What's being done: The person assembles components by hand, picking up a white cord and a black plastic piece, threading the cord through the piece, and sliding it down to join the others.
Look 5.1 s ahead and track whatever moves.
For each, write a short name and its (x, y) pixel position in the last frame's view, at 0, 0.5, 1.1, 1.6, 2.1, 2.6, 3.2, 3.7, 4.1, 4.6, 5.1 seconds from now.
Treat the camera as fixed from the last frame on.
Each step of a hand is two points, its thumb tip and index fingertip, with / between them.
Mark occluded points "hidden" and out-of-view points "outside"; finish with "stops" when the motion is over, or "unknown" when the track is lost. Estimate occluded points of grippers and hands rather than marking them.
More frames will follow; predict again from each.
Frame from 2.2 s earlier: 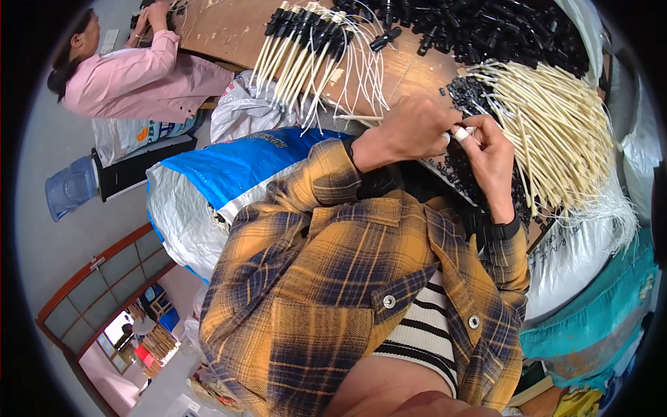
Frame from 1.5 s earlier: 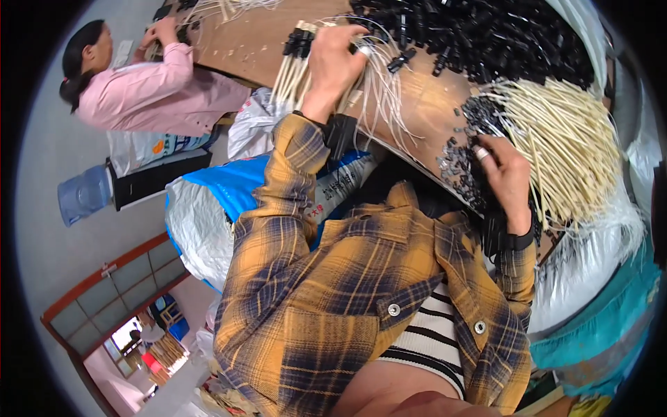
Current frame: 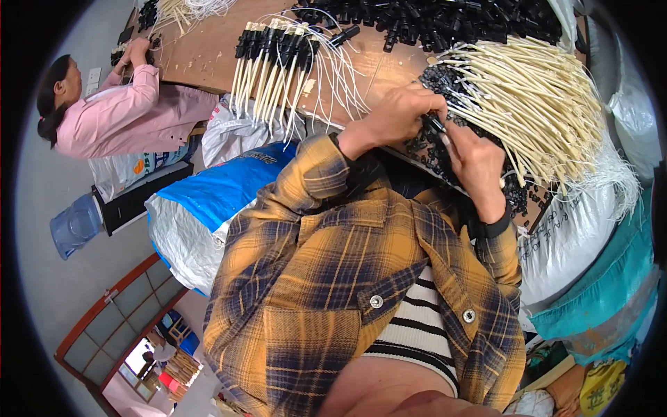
black plastic socket: (434, 122) (409, 80) (429, 99) (438, 117) (439, 127) (435, 124) (449, 143) (451, 120) (452, 122) (466, 137) (464, 136)
cream stem with white cord: (446, 136) (438, 77) (455, 95) (368, 109) (380, 112) (374, 120) (415, 142) (428, 116) (389, 119) (394, 119) (397, 109)
left hand: (418, 112)/(438, 112) (419, 96)/(417, 95) (430, 114)/(435, 98) (422, 119)/(443, 107) (441, 133)/(455, 120) (441, 131)/(449, 129) (390, 75)/(400, 66) (443, 112)/(451, 107) (463, 126)/(472, 111) (456, 142)/(474, 127) (467, 139)/(471, 137)
right hand: (451, 138)/(450, 119) (508, 144)/(504, 147) (445, 128)/(449, 115) (456, 130)/(455, 119) (458, 139)/(460, 132) (456, 140)/(458, 134) (463, 138)/(462, 134) (466, 132)/(463, 132) (467, 129)/(463, 125) (495, 145)/(491, 131) (481, 148)/(488, 136)

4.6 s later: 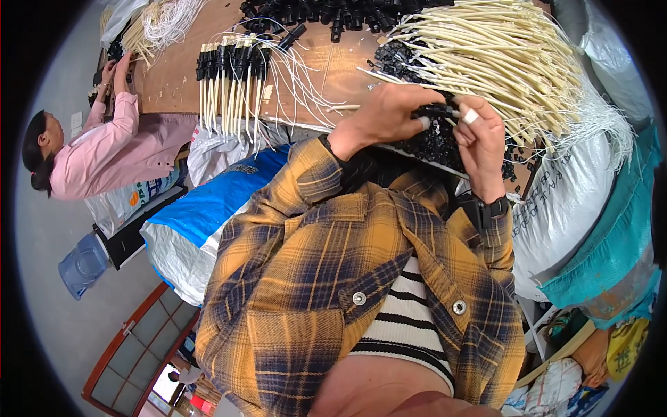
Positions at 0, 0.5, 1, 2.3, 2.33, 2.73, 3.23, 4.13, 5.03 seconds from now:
black plastic socket: (431, 111) (430, 110) (311, 37) hidden hidden hidden hidden hidden hidden
cream stem with white cord: (352, 107) (356, 97) (291, 73) hidden hidden hidden hidden hidden hidden
black plastic socket: (292, 38) (292, 38) hidden (362, 67) (366, 73) (414, 107) (393, 80) (405, 99) (413, 124)
cream stem with white cord: hidden hidden hidden (410, 92) (410, 94) (441, 118) (413, 64) (331, 95) (375, 132)
left hand: (423, 118)/(439, 99) (433, 112)/(437, 109) (307, 39)/(305, 32) (357, 75)/(376, 56) (358, 79)/(380, 62) (408, 109)/(423, 110) (402, 89)/(405, 78) (386, 105)/(410, 86) (308, 80)/(304, 76)
right hand: (463, 112)/(455, 98) (452, 119)/(457, 105) (460, 149)/(454, 135) (430, 117)/(425, 101) (430, 119)/(424, 104) (444, 120)/(437, 88) (405, 122)/(410, 100) (419, 109)/(420, 98) (427, 118)/(426, 115)

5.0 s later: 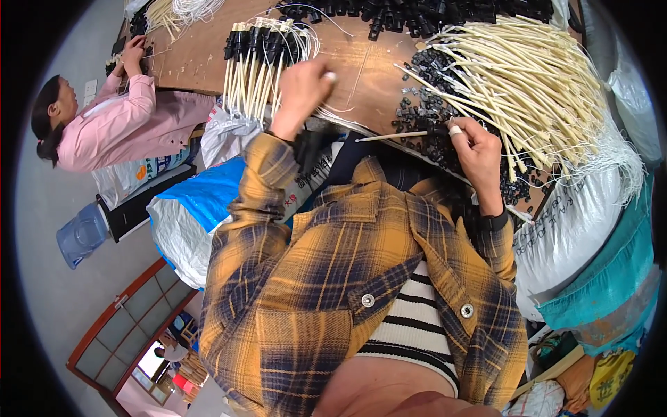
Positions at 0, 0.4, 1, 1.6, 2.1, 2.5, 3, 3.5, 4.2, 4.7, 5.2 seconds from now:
black plastic socket: (439, 132) (441, 134) (439, 107) (436, 98) (454, 113) (431, 102) (292, 37) hidden hidden hidden hidden
cream stem with white cord: (401, 136) (405, 137) (396, 109) (377, 82) (381, 109) (350, 103) (275, 63) hidden hidden hidden hidden
black plastic socket: hidden hidden hidden hidden hidden hidden hidden (379, 29) (381, 56) (432, 107) (403, 66)
cream stem with white cord: hidden hidden hidden hidden hidden hidden hidden (448, 97) (436, 89) (456, 120) (420, 50)
left hand: (339, 75)/(336, 69) (370, 79)/(374, 69) (439, 105)/(449, 98) (434, 101)/(444, 91) (442, 117)/(458, 99) (427, 108)/(441, 96) (292, 38)/(290, 29) (376, 37)/(381, 22) (373, 59)/(391, 45) (421, 107)/(443, 107) (401, 79)/(407, 75)
right hand: (454, 129)/(453, 125) (456, 130)/(454, 127) (454, 113)/(448, 109) (449, 101)/(450, 95) (474, 111)/(467, 98) (455, 117)/(447, 99) (439, 87)/(436, 78) (479, 125)/(481, 120) (471, 121)/(471, 109) (456, 115)/(459, 100) (463, 120)/(468, 113)

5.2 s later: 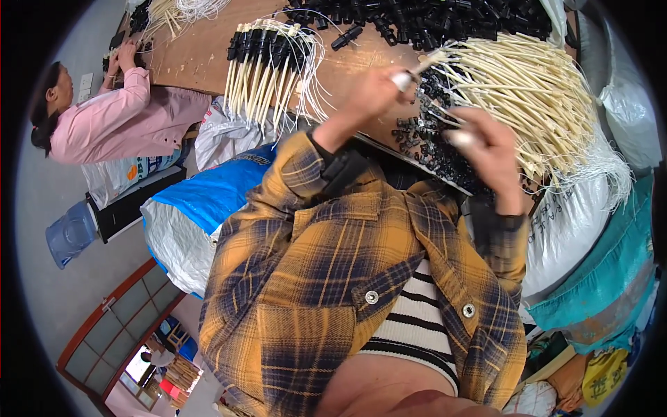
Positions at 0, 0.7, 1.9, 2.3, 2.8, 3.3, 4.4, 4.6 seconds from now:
black plastic socket: (409, 77) (422, 106) (428, 121) (424, 126) (441, 128) (442, 119) (431, 115) (435, 118)
cream stem with white cord: (427, 63) (349, 103) (357, 106) (358, 115) (403, 123) (373, 120) (358, 109) (356, 107)
left hand: (406, 90)/(411, 86) (408, 107)/(427, 98) (414, 122)/(439, 110) (418, 122)/(425, 121) (389, 77)/(405, 68) (440, 105)/(453, 107) (430, 122)/(442, 110) (432, 123)/(435, 116)
right hand: (465, 132)/(470, 126) (444, 120)/(444, 112) (438, 126)/(437, 116) (433, 130)/(432, 119) (454, 125)/(451, 125) (446, 117)/(444, 118) (463, 140)/(450, 115) (450, 130)/(449, 116)

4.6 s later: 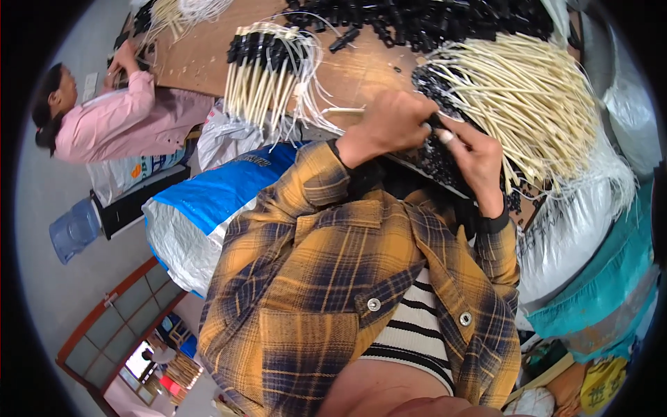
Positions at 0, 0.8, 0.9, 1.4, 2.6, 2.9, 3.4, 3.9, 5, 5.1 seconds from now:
black plastic socket: (431, 121) (246, 44) hidden hidden hidden hidden hidden hidden hidden hidden
cream stem with white cord: (352, 111) (239, 76) hidden hidden hidden hidden hidden hidden hidden hidden
black plastic socket: (344, 40) (344, 40) (344, 40) (390, 65) (401, 87) (418, 106) (426, 119) (419, 120) (435, 113) (432, 114)
cream stem with white cord: hidden hidden (448, 121) (461, 104) (427, 67) (447, 96) (357, 106) (361, 109) (372, 103) (374, 111)
left hand: (428, 127)/(431, 120) (255, 42)/(244, 32) (300, 42)/(294, 25) (381, 70)/(393, 52) (415, 101)/(411, 97) (420, 119)/(425, 109) (408, 118)/(432, 108) (420, 121)/(428, 114) (441, 115)/(450, 93) (438, 119)/(445, 104)
right hand: (446, 134)/(445, 120) (442, 133)/(444, 124) (467, 138)/(470, 128) (489, 132)/(489, 121) (475, 137)/(478, 125) (433, 134)/(436, 120) (443, 126)/(442, 117) (435, 127)/(437, 117) (447, 119)/(441, 117) (445, 119)/(440, 117)

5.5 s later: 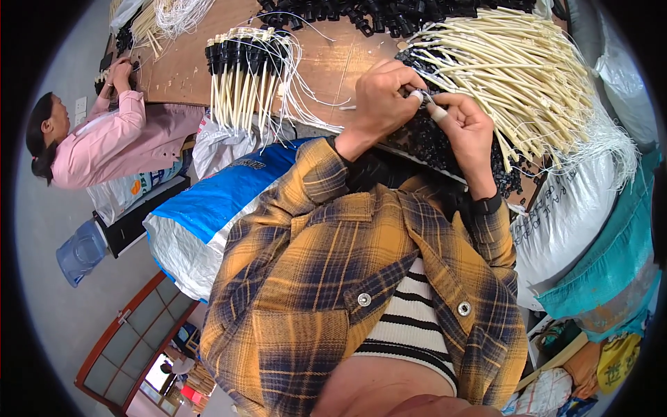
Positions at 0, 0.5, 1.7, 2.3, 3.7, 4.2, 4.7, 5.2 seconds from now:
black plastic socket: (419, 95) (414, 105) (295, 60) stops
cream stem with white cord: (354, 107) (356, 113) (280, 95) stops
black plastic socket: hidden hidden (364, 33) (374, 58) (409, 96) (416, 105) (412, 109) (426, 119)
cream stem with white cord: hidden hidden (453, 97) (426, 86) (438, 85) (338, 102) (336, 103) (389, 118)
left hand: (416, 93)/(422, 81) (414, 113)/(424, 102) (362, 46)/(356, 38) (367, 63)/(383, 52) (410, 109)/(418, 93) (397, 108)/(418, 94) (408, 111)/(417, 102) (385, 80)/(391, 70)
right hand: (433, 107)/(432, 102) (441, 122)/(432, 103) (487, 119)/(489, 115) (461, 119)/(450, 97) (428, 123)/(430, 111) (431, 113)/(431, 106) (422, 119)/(422, 106) (441, 117)/(440, 114)

